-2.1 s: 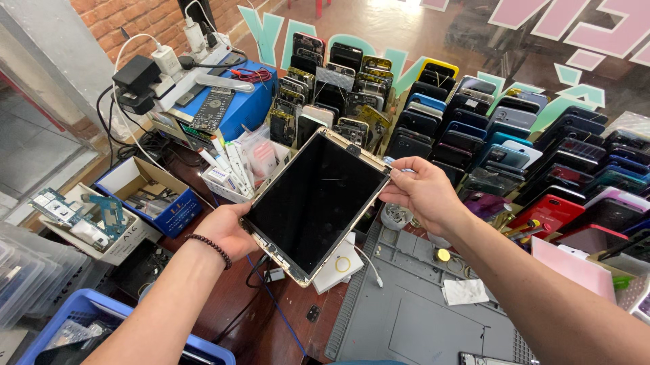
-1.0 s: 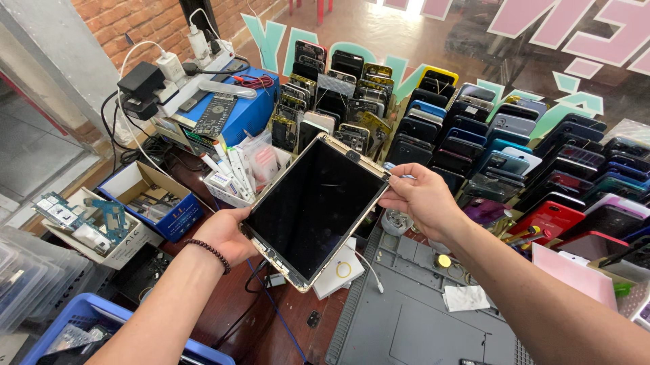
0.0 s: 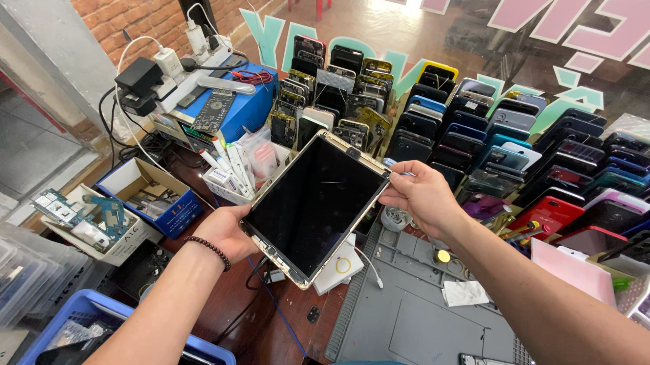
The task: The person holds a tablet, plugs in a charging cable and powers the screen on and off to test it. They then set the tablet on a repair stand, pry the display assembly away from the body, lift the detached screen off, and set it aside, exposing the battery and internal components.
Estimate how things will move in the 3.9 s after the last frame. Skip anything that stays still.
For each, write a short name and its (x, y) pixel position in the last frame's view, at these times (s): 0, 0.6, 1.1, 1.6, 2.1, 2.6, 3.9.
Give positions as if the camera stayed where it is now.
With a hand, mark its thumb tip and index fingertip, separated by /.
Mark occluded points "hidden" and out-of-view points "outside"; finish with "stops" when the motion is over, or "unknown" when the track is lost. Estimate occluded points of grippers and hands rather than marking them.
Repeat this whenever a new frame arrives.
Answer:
gold-framed tablet: (316, 206) (321, 204) (317, 205) (315, 203) (315, 204) (316, 206) (329, 212)
left hand: (253, 202)/(269, 200) (256, 202)/(272, 198) (252, 201)/(268, 199) (251, 201)/(268, 198) (251, 202)/(268, 199) (252, 203)/(270, 200) (236, 209)/(266, 213)
right hand: (393, 173)/(388, 169) (398, 170)/(394, 165) (393, 172)/(388, 168) (391, 170)/(388, 167) (394, 171)/(389, 167) (394, 173)/(390, 169) (409, 187)/(403, 182)

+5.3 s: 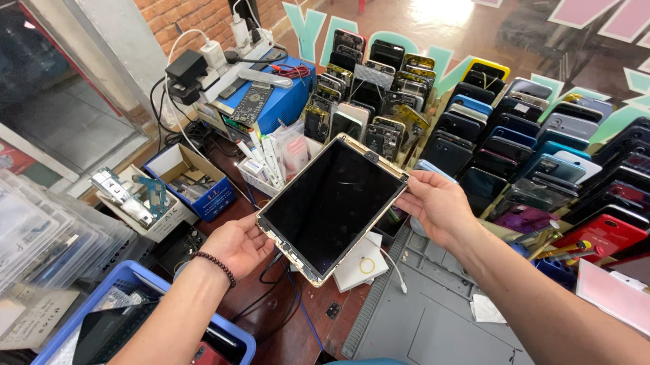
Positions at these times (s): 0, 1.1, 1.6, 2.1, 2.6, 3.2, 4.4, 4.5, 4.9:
gold-framed tablet: (333, 207) (336, 191) (336, 190) (336, 190) (334, 189) (334, 191) (334, 190) (335, 193) (331, 199)
left hand: (259, 213)/(266, 213) (258, 199)/(272, 197) (258, 196)/(270, 194) (255, 194)/(268, 193) (253, 192)/(267, 193) (253, 195)/(267, 194) (257, 194)/(269, 194) (254, 195)/(268, 194) (246, 189)/(263, 189)
right hand: (412, 177)/(404, 176) (422, 157)/(415, 157) (422, 160)/(414, 159) (421, 162)/(415, 161) (419, 163)/(413, 162) (420, 167)/(415, 161) (422, 160)/(413, 156) (422, 162)/(414, 157) (423, 180)/(408, 178)

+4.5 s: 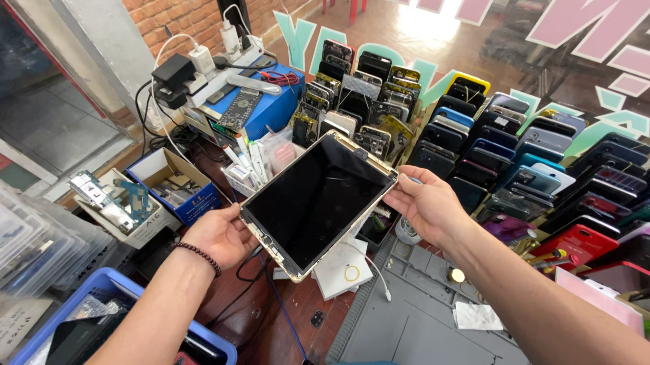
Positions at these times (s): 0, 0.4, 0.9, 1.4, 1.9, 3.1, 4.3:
gold-framed tablet: (319, 203) (315, 208) (314, 222) (316, 216) (324, 216) (332, 208) (309, 202)
left hand: (238, 203)/(253, 202) (229, 198)/(248, 197) (236, 208)/(254, 206) (236, 206)/(255, 199) (252, 212)/(272, 205) (256, 202)/(278, 198) (244, 192)/(265, 194)
right hand: (404, 174)/(396, 169) (404, 191)/(390, 189) (401, 216)/(384, 214) (405, 201)/(397, 195) (411, 194)/(404, 192) (420, 186)/(412, 186) (391, 157)/(381, 155)

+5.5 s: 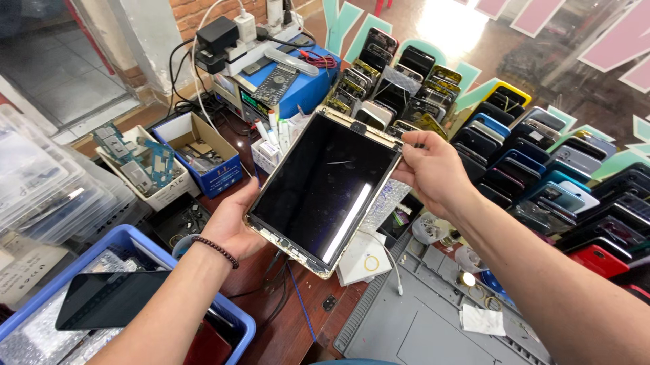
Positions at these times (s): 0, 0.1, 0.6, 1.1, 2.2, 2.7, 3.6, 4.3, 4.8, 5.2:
gold-framed tablet: (325, 189) (325, 185) (332, 181) (341, 177) (342, 182) (342, 182) (343, 181) (347, 187) stops
left hand: (254, 179)/(278, 183) (255, 177)/(276, 181) (268, 178)/(284, 179) (280, 171)/(297, 174) (281, 170)/(299, 172) (281, 168)/(297, 172) (279, 167)/(300, 170) (283, 172)/(302, 175) stops
right hand: (403, 146)/(400, 138) (405, 144)/(403, 135) (408, 142)/(402, 137) (420, 140)/(415, 134) (422, 146)/(415, 143) (425, 148)/(420, 144) (426, 151)/(422, 146) (430, 156)/(422, 151) (426, 157)/(421, 152) (431, 153)/(424, 149)

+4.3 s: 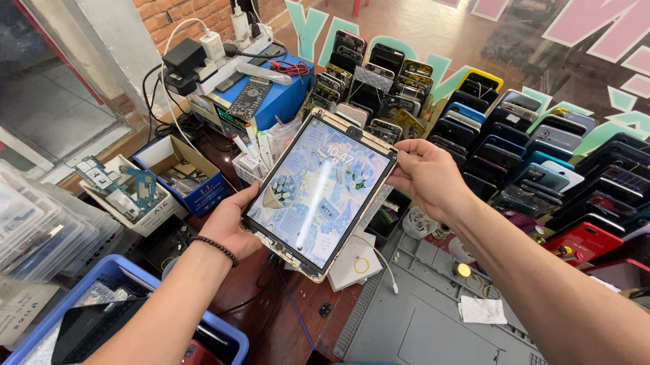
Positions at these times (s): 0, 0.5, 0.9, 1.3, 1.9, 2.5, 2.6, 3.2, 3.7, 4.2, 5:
gold-framed tablet: (321, 191) (318, 190) (320, 191) (325, 167) (324, 133) (326, 133) (319, 123) (437, 212) (588, 307) outside outside
black charging cable: (263, 282) (263, 282) (263, 282) (263, 282) (328, 239) (334, 251) (334, 263) (336, 320) hidden hidden hidden
left hand: (256, 183)/(277, 183) (257, 181)/(276, 182) (256, 181)/(279, 184) (261, 175)/(287, 172) (273, 161)/(300, 149) (275, 165)/(300, 150) (269, 157)/(294, 143) (360, 201)/(386, 206) (509, 242)/(530, 263) outside outside
right hand: (399, 151)/(391, 147) (396, 152)/(391, 148) (399, 147)/(393, 144) (399, 166)/(389, 166) (333, 198)/(329, 202) (337, 216)/(337, 202) (343, 224)/(342, 206) (578, 160)/(523, 153) outside outside unknown

